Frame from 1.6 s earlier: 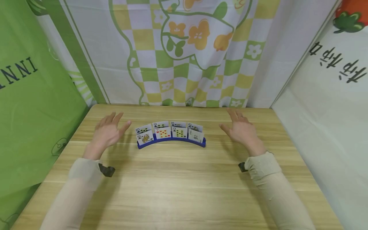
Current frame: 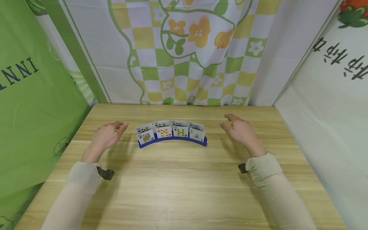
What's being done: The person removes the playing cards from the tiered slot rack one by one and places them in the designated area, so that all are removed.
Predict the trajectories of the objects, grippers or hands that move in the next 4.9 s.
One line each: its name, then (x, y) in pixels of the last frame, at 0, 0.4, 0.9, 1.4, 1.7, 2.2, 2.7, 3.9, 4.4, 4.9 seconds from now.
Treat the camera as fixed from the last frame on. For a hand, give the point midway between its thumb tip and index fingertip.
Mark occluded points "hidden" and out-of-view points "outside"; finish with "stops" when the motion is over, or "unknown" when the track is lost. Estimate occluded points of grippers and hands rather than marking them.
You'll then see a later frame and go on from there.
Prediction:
left hand: (129, 123) (130, 124) (130, 128) (130, 131) (131, 133) (134, 137) (138, 139) (142, 143) stops
right hand: (225, 118) (223, 120) (221, 123) (219, 127) (218, 128) (216, 131) (215, 132) (212, 133) (209, 134) (207, 134)

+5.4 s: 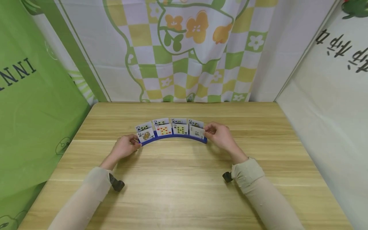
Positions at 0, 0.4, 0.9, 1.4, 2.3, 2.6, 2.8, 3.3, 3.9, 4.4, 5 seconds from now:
joker playing card: (197, 133) (197, 133) (198, 133) (203, 134) (213, 133) (217, 131) (219, 129) (220, 126) (219, 126) (219, 128) (219, 131)
right hand: (206, 131) (207, 131) (207, 129) (211, 128) (221, 125) (225, 123) (227, 120) (227, 117) (226, 117) (226, 120) (228, 123)

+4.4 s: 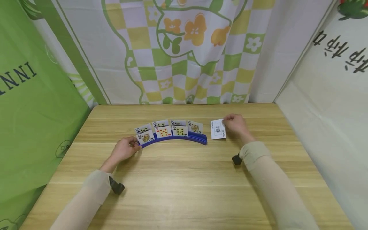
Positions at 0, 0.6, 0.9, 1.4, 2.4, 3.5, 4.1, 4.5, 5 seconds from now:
right hand: (226, 121) (228, 124) (228, 125) (229, 124) (224, 124) (217, 125) (213, 125) (211, 125) (209, 126)

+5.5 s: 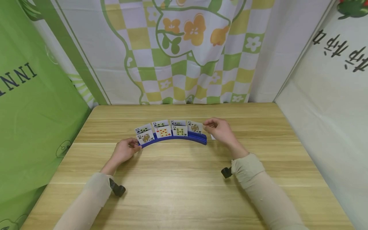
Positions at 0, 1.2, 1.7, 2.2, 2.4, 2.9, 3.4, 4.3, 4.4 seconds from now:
queen of clubs playing card: (195, 128) (195, 127) (197, 126) (201, 125) (203, 124) (206, 124) (211, 123) (220, 123) (221, 123)
right hand: (205, 126) (204, 124) (207, 121) (209, 118) (211, 117) (215, 116) (218, 115) (228, 114) (229, 114)

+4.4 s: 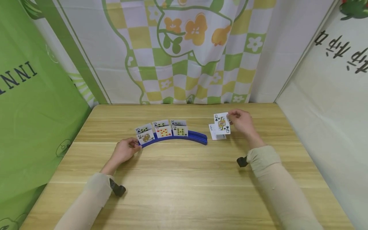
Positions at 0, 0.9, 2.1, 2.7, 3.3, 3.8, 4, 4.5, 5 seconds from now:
queen of clubs playing card: (222, 123) (230, 127) (232, 130) stops
right hand: (230, 115) (236, 117) (239, 122) (241, 123) (238, 122) (233, 121) (230, 121) (225, 122) (220, 122)

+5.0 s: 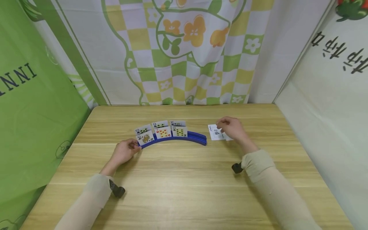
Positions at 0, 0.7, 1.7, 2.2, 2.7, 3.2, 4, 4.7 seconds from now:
right hand: (219, 123) (215, 125) (209, 126) (205, 127) (202, 127) (199, 127) (195, 128) (191, 128)

